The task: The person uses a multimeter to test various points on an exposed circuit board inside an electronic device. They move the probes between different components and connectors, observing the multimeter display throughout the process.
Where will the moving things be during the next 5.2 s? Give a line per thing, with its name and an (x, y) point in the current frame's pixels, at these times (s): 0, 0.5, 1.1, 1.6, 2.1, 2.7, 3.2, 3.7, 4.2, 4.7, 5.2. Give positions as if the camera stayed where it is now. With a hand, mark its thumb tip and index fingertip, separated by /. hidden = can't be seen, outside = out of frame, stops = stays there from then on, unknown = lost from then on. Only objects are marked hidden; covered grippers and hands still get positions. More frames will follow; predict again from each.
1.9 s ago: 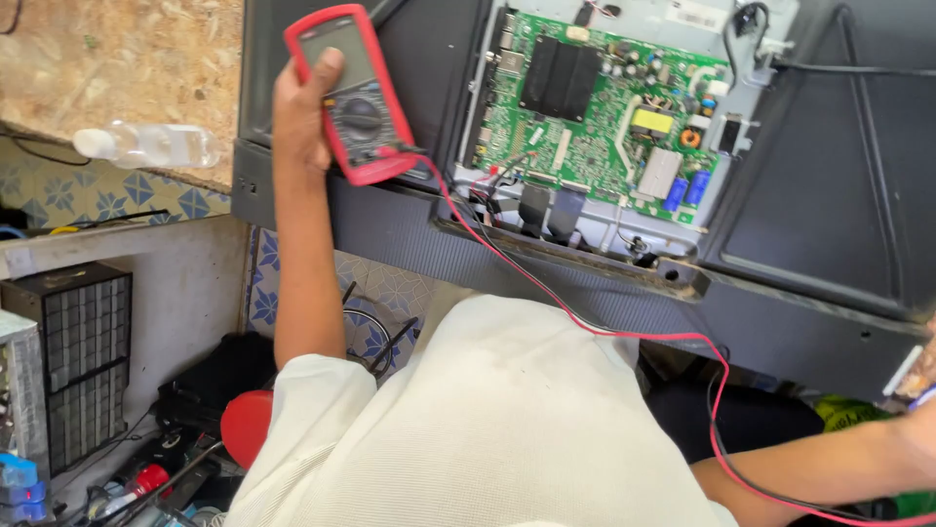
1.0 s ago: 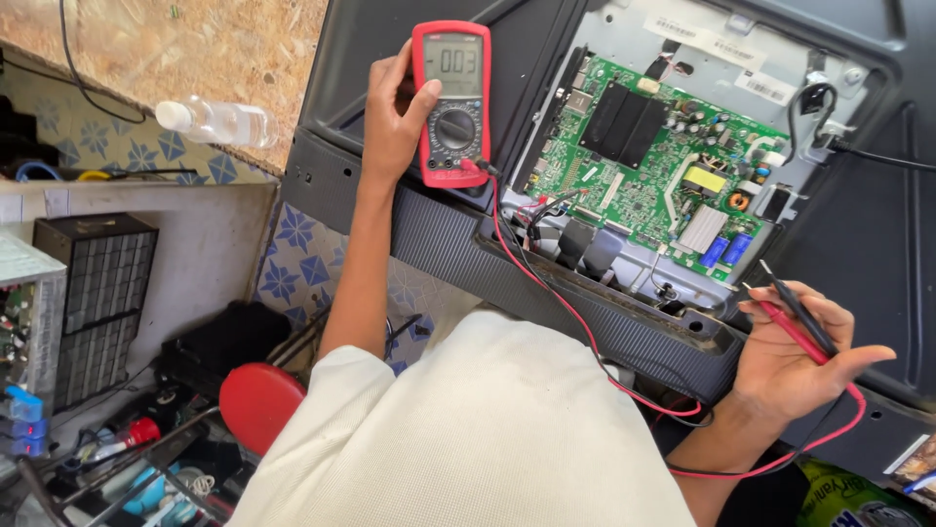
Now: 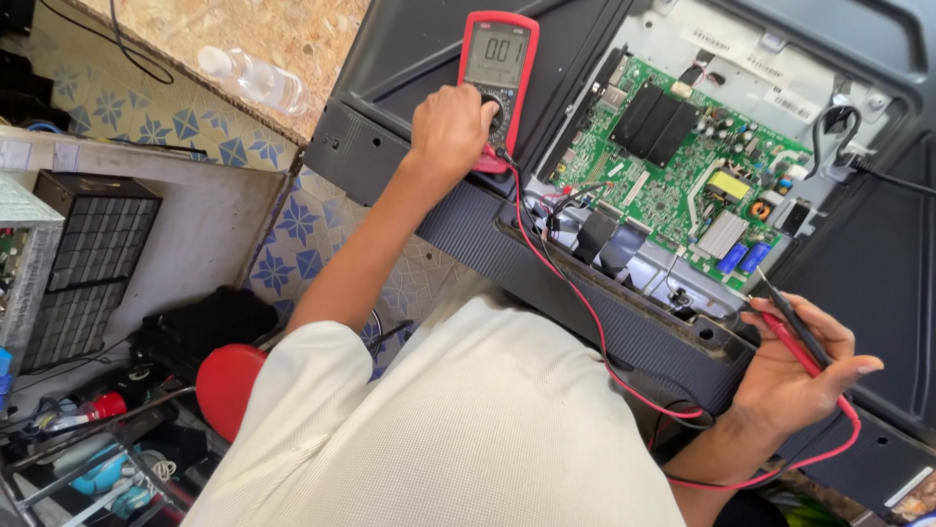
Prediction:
red digital multimeter: (491, 92) (507, 88) (510, 86) (511, 86) (515, 85) (537, 96) stops
red test probe: (790, 344) (792, 341) (785, 335) (786, 336) (802, 344) (686, 363) (795, 403) (934, 455) (660, 344) (654, 338) (661, 341)
black test probe: (797, 322) (793, 317) (784, 315) (785, 313) (799, 317) (678, 339) (529, 202) (549, 189) (547, 287) (549, 284) (557, 279)
left hand: (495, 103)/(468, 119) (507, 104)/(482, 122) (492, 99)/(487, 92) (484, 93)/(488, 100) (492, 98)/(493, 94) (664, 319)/(677, 311) (538, 186)/(543, 200) (540, 179)/(564, 177) (596, 290)/(610, 283) (601, 283)/(620, 281) (603, 274)/(619, 266)
right hand: (867, 364)/(798, 311) (856, 357)/(797, 304) (842, 348)/(788, 297) (839, 349)/(790, 295) (856, 355)/(801, 298) (651, 341)/(697, 299) unknown

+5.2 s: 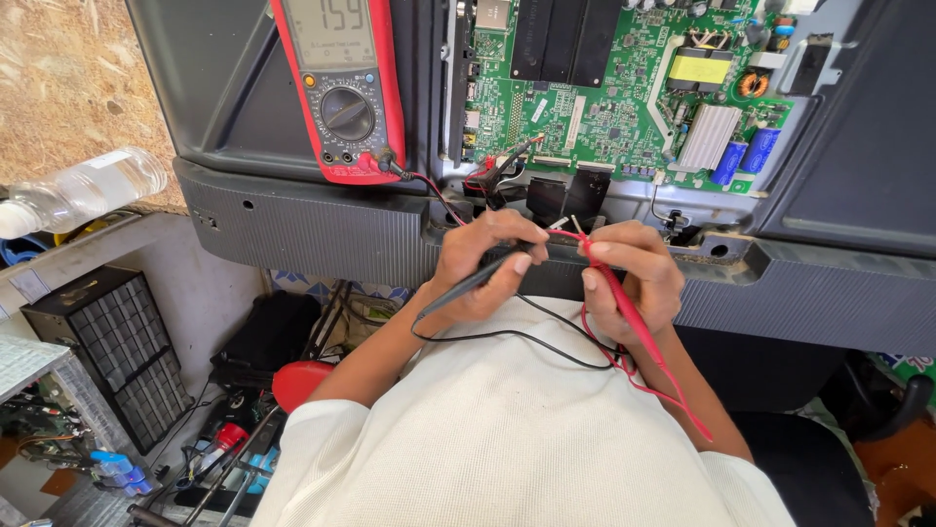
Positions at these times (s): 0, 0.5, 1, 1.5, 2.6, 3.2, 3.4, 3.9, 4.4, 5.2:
red test probe: (620, 297) (722, 248) (672, 254) (637, 221) (642, 173) (625, 174) (621, 176) (618, 176) stops
black test probe: (475, 278) (449, 232) (421, 195) (430, 80) (449, 74) (449, 80) stops
left hand: (526, 250)/(543, 229) (474, 201)/(475, 175) (448, 168)/(438, 139) (469, 51)/(474, 22) (476, 33)/(478, 6) (480, 38)/(480, 9) stops
right hand: (590, 272)/(593, 249) (697, 199)/(714, 195) (640, 222)/(665, 216) (603, 201)/(612, 187) (609, 159)/(613, 157) (592, 163)/(598, 161) (587, 166)/(593, 162) (583, 166)/(588, 161) stops

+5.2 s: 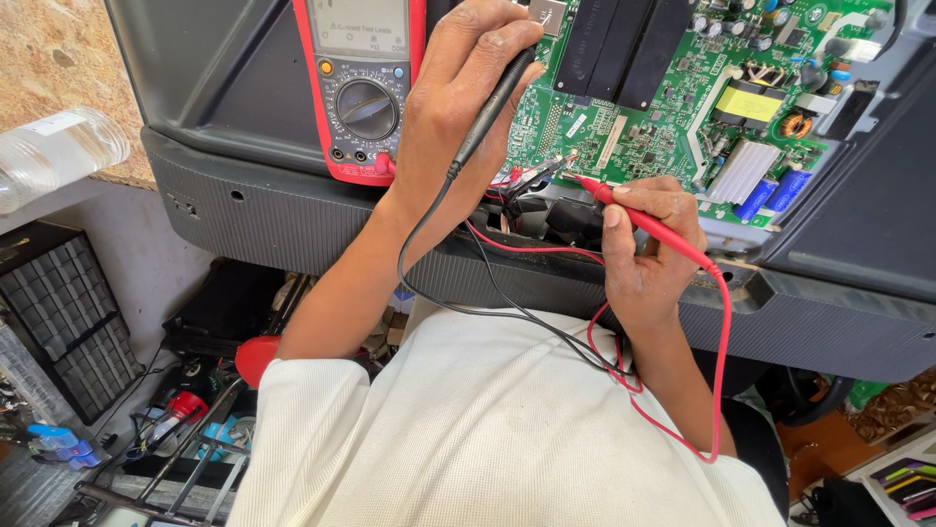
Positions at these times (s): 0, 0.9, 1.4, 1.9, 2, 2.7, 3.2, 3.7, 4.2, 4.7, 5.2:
red test probe: (648, 222) (642, 225) (715, 240) (711, 209) (710, 207) (706, 207) (705, 208) (703, 208) stops
right hand: (616, 206)/(618, 198) (611, 206)/(614, 200) (685, 217)/(681, 212) (680, 189)/(672, 188) (677, 188)/(670, 188) (672, 186)/(666, 187) (672, 187)/(665, 187) (668, 188)/(662, 188) stops

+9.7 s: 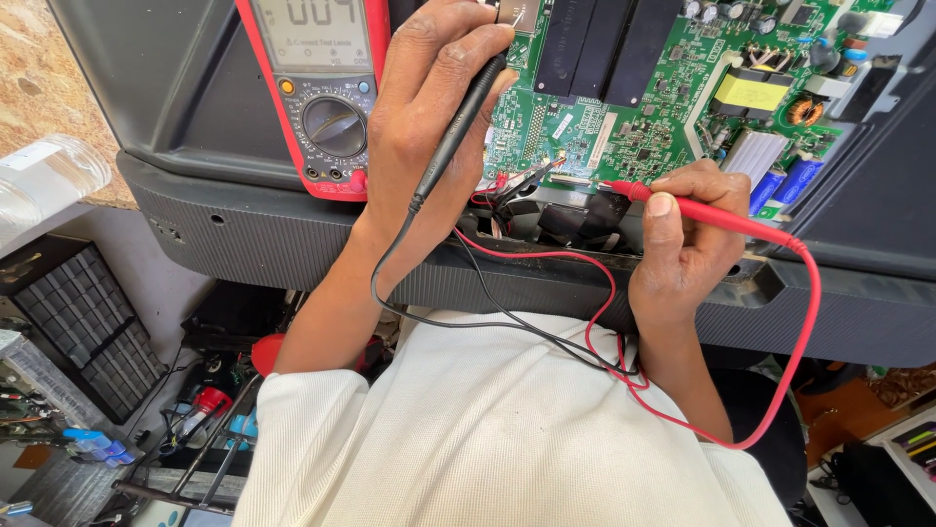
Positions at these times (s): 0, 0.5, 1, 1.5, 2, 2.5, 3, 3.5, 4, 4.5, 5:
left hand: (505, 70)/(508, 36) (505, 70)/(508, 36) (506, 71)/(507, 34) (509, 72)/(510, 34) (507, 72)/(511, 33) (510, 73)/(511, 35) (511, 73)/(511, 35) (510, 73)/(511, 36) (512, 71)/(512, 34) (498, 58)/(503, 18) (491, 52)/(496, 9)

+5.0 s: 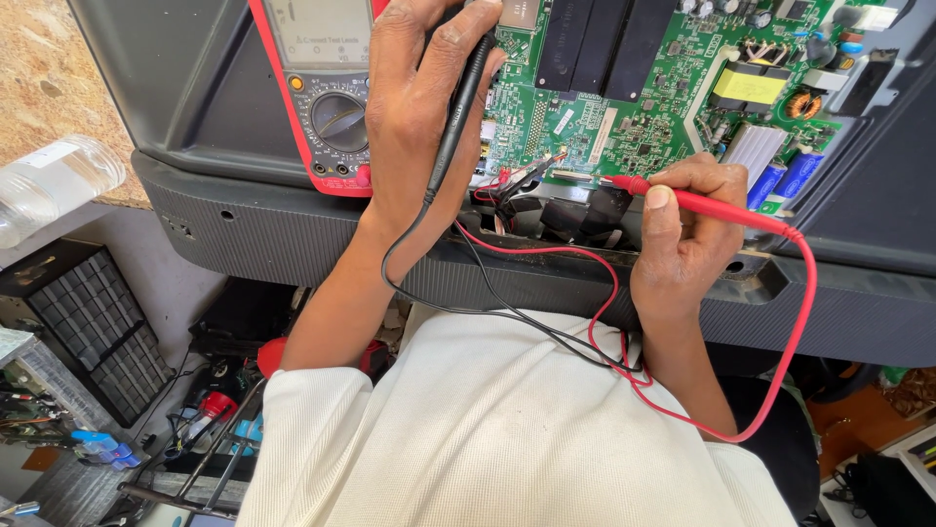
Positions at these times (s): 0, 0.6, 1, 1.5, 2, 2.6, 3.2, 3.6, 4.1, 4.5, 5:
red test probe: (706, 206) (705, 206) (703, 207) (740, 211) (761, 201) (755, 200) (756, 201) (755, 200) (766, 200) stops
left hand: (491, 49)/(496, 7) (500, 57)/(504, 19) (511, 74)/(515, 37) (523, 74)/(523, 40) (511, 60)/(509, 21) (505, 52)/(504, 16) (509, 53)/(509, 17) stops
right hand: (664, 186)/(660, 185) (663, 187)/(659, 186) (663, 188)/(660, 185) (706, 187)/(701, 186) (724, 176)/(718, 182) stops

